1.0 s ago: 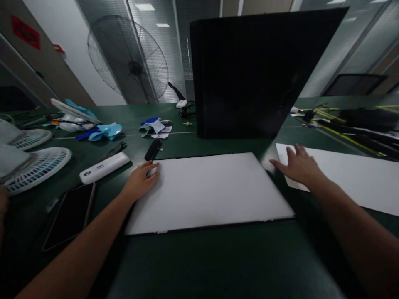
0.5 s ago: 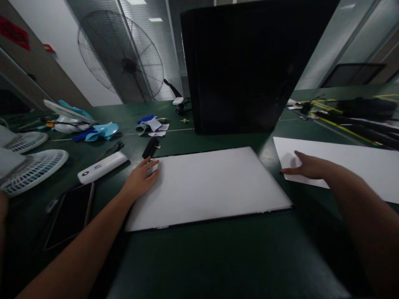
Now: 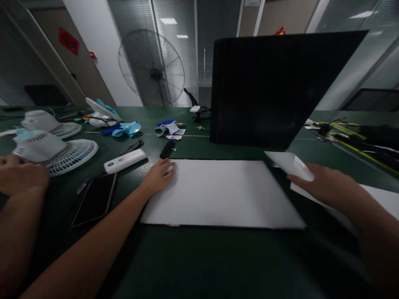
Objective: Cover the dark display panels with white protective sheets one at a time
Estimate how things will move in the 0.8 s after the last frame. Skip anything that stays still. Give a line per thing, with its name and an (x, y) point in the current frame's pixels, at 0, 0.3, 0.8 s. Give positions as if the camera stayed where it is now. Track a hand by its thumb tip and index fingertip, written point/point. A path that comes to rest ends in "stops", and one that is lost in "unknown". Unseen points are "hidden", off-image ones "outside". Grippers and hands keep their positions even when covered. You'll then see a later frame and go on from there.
opaque white sheet: (337, 189) (266, 188) (242, 190)
right hand: (291, 172)/(301, 173) (216, 221)/(221, 193) (229, 215)/(226, 191)

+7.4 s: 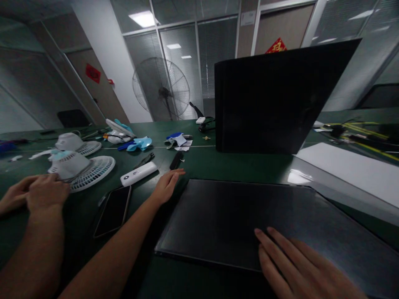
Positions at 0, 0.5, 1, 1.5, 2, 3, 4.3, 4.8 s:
opaque white sheet: (355, 169) (355, 169) (355, 169) (355, 169) (355, 169) (355, 169) (331, 168) (322, 171)
frosted grey-white sheet with tabs: (343, 189) (343, 189) (350, 194) (320, 196) (283, 199) (239, 212) (237, 208) (237, 208)
left hand: (180, 174)/(186, 174) (187, 185)/(190, 178) (187, 185)/(189, 179) (185, 186)/(189, 180) (185, 182)/(188, 178) (181, 180)/(180, 176) stops

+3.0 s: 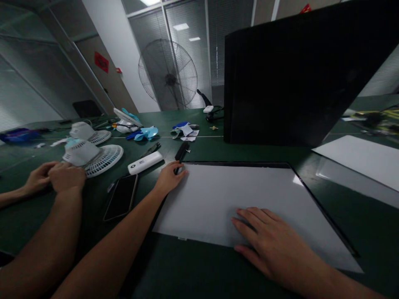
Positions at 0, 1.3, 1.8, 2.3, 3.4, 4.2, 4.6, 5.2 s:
opaque white sheet: (365, 159) (365, 164) (353, 167) (337, 171) (248, 197) (240, 199) stops
translucent film sheet: (358, 183) (358, 183) (358, 183) (358, 183) (358, 183) (358, 183) (361, 174) (349, 203)
right hand: (238, 245)/(233, 222) (336, 173)/(343, 172) unknown

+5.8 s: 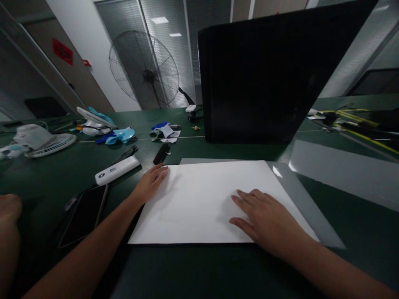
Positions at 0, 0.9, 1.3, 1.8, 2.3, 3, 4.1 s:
translucent film sheet: (249, 199) (216, 201) (216, 203) (216, 203) hidden hidden hidden
translucent film sheet: (346, 172) (346, 172) (346, 172) (393, 192) (347, 201) (270, 194) (218, 205)
left hand: (167, 172)/(169, 171) (170, 179)/(170, 169) (171, 182)/(170, 171) (174, 182)/(170, 172) (175, 182)/(171, 172) (173, 179)/(171, 172) (164, 173)/(167, 170)
right hand: (233, 219)/(232, 198) (236, 241)/(219, 216) (266, 183)/(263, 167) (297, 170)/(310, 168) (267, 183)/(269, 172) (240, 212)/(243, 190) (227, 255)/(210, 224)

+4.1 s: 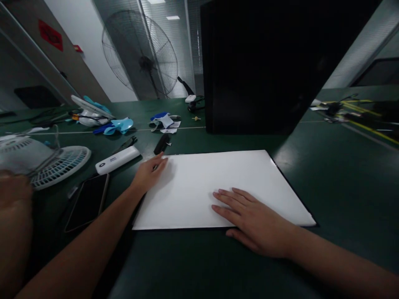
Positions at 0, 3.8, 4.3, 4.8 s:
left hand: (165, 163)/(167, 160) (179, 174)/(182, 160) (177, 173)/(181, 160) (165, 158)/(172, 156)

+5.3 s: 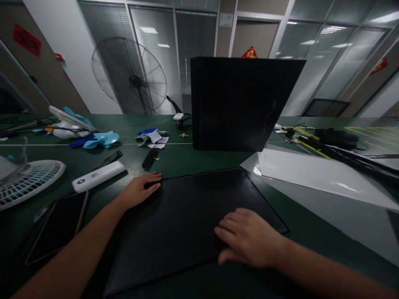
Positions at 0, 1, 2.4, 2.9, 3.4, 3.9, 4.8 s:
dark display panel: (193, 223) (202, 214) stops
frosted grey-white sheet with tabs: hidden (323, 191) (237, 204) (206, 213) (209, 208) (204, 211) (204, 211)
translucent film sheet: hidden hidden (326, 204) (326, 204) (326, 204) (334, 207) (206, 212)
right hand: (217, 246)/(216, 222) (272, 175)/(271, 177) (213, 231)/(221, 203) (199, 254)/(202, 210) (243, 185)/(246, 169) (270, 179)/(275, 177) (213, 224)/(209, 198)

